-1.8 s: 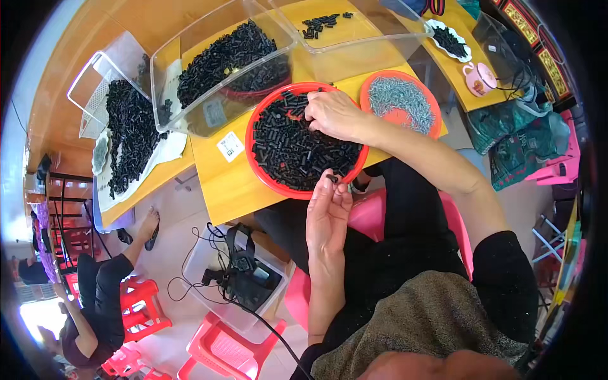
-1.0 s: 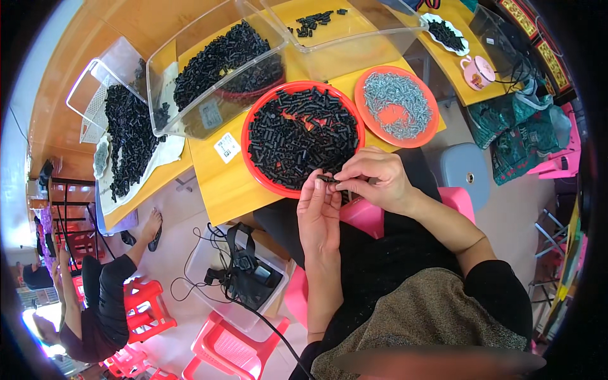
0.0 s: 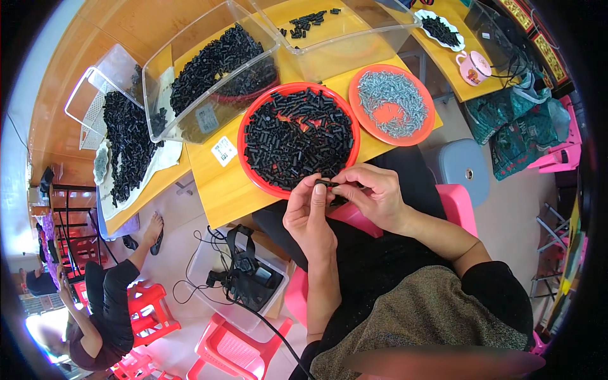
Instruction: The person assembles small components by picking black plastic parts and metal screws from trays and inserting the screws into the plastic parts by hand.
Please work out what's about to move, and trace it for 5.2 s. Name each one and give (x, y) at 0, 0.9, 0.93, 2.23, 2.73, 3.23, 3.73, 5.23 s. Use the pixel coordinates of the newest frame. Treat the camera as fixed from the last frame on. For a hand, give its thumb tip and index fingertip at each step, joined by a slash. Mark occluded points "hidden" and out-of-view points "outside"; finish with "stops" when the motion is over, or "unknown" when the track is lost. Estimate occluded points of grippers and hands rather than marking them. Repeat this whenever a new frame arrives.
small black plastic part: (323, 182) (328, 190) (329, 190) (357, 196) (368, 200) hidden hidden hidden
left hand: (319, 186)/(314, 175) (326, 191)/(322, 180) (326, 191)/(322, 180) (358, 199)/(346, 173) (371, 202)/(360, 171) (360, 188)/(342, 161) (340, 181)/(338, 168) (324, 182)/(327, 166)
right hand: (341, 189)/(342, 181) (345, 196)/(345, 186) (345, 196)/(345, 187) (369, 208)/(371, 183) (378, 210)/(375, 196) (362, 165)/(369, 151) (306, 106)/(305, 103) (393, 111)/(391, 107)

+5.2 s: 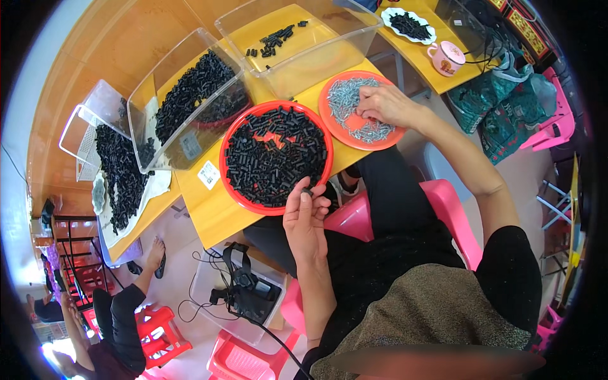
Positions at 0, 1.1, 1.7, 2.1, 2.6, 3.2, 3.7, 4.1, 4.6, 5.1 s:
small black plastic part: (308, 192) (310, 193) (305, 192) (301, 191) (293, 186) (294, 196) (280, 201) (279, 201) (280, 202) (287, 200)
left hand: (303, 194)/(305, 178) (309, 196)/(310, 187) (301, 196)/(304, 184) (296, 195)/(298, 184) (294, 196)/(295, 185) (290, 199)/(290, 190) (273, 206)/(275, 192) (273, 206)/(273, 191) (278, 205)/(273, 191) (288, 204)/(282, 191)
right hand: (368, 115)/(366, 112) (321, 192)/(317, 179) (281, 127)/(283, 127) (280, 128)/(283, 123) (297, 190)/(294, 186) (301, 193)/(295, 186) (300, 204)/(299, 194) (297, 206)/(295, 197) (298, 211)/(294, 207) (311, 212)/(304, 206)

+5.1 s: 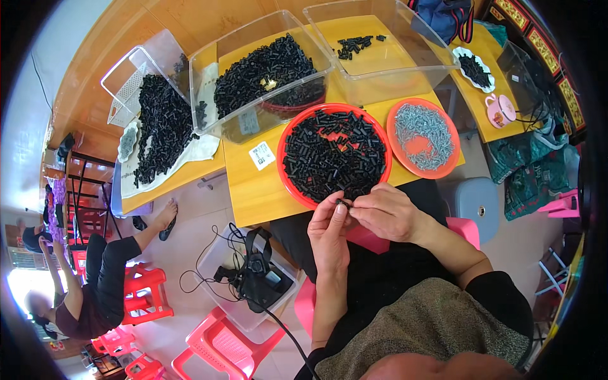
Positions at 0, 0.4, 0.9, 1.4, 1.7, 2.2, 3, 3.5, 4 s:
small black plastic part: (342, 202) (344, 201) (345, 202) (348, 205) (353, 207) (360, 208) (367, 211) (380, 218) (384, 208)
left hand: (341, 206)/(338, 193) (341, 205)/(341, 191) (342, 205)/(341, 191) (341, 206)/(342, 193) (347, 208)/(336, 188) (354, 208)/(357, 201) (362, 211)/(371, 211) (378, 217)/(383, 218) (371, 209)/(383, 210)
right hand: (362, 219)/(359, 212) (363, 215)/(361, 209) (366, 215)/(361, 209) (363, 212)/(359, 196) (365, 219)/(358, 200) (373, 219)/(375, 204) (379, 223)/(378, 207) (387, 227)/(390, 205) (387, 223)/(394, 204)

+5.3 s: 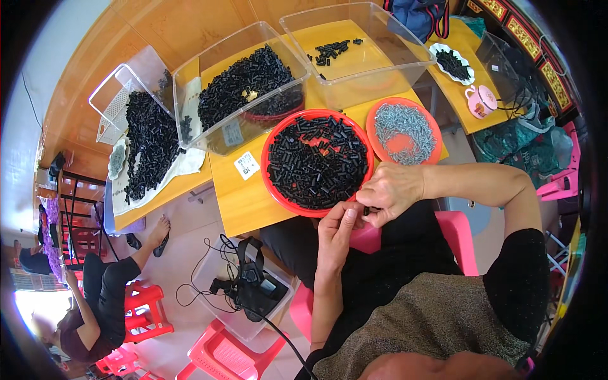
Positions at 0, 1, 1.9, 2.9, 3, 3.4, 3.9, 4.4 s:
left hand: (355, 209)/(363, 212) (335, 206)/(343, 203) (321, 203)/(326, 198) (321, 203)/(323, 196) (322, 202)/(324, 196) (318, 203)/(322, 196) stops
right hand: (370, 215)/(377, 197) (341, 145)/(342, 140) (330, 164)/(327, 154) (334, 156)/(334, 152) (333, 154)/(332, 149) (411, 114)/(410, 119) (403, 136)/(403, 133) (401, 138)/(402, 135)

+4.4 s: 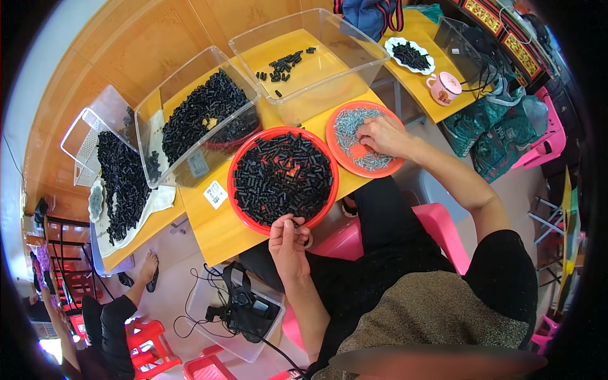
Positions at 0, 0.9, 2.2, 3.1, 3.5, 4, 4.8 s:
small black plastic part: (295, 224) (296, 221) (313, 220) (307, 221) (304, 222) (297, 223) (299, 225)
left hand: (285, 221)/(288, 216) (290, 223)/(287, 212) (303, 218)/(310, 209) (304, 223)/(312, 209) (293, 224)/(296, 218) (286, 225)/(289, 219) (286, 227)/(288, 219)
right hand: (365, 141)/(365, 138) (309, 225)/(312, 226) (308, 207)/(289, 207) (300, 224)/(270, 208) (306, 208)/(289, 204) (311, 222)/(308, 215) (316, 226)/(316, 219)

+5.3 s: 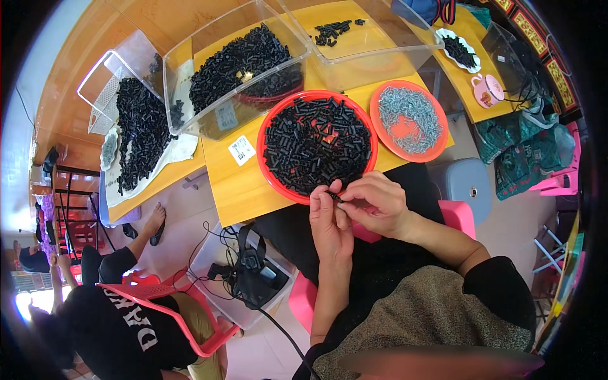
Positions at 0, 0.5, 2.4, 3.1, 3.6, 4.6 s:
small black plastic part: (334, 197) (337, 189) (382, 207) hidden hidden hidden
left hand: (318, 195)/(322, 188) (330, 192)/(327, 178) (380, 217)/(380, 209) (360, 199)/(363, 192) (353, 193)/(355, 189) (349, 191)/(352, 188)
right hand: (348, 204)/(350, 197) (354, 199)/(357, 191) (386, 215)/(389, 198) (354, 112)/(352, 99) (327, 112)/(325, 107) (358, 121)/(355, 118)

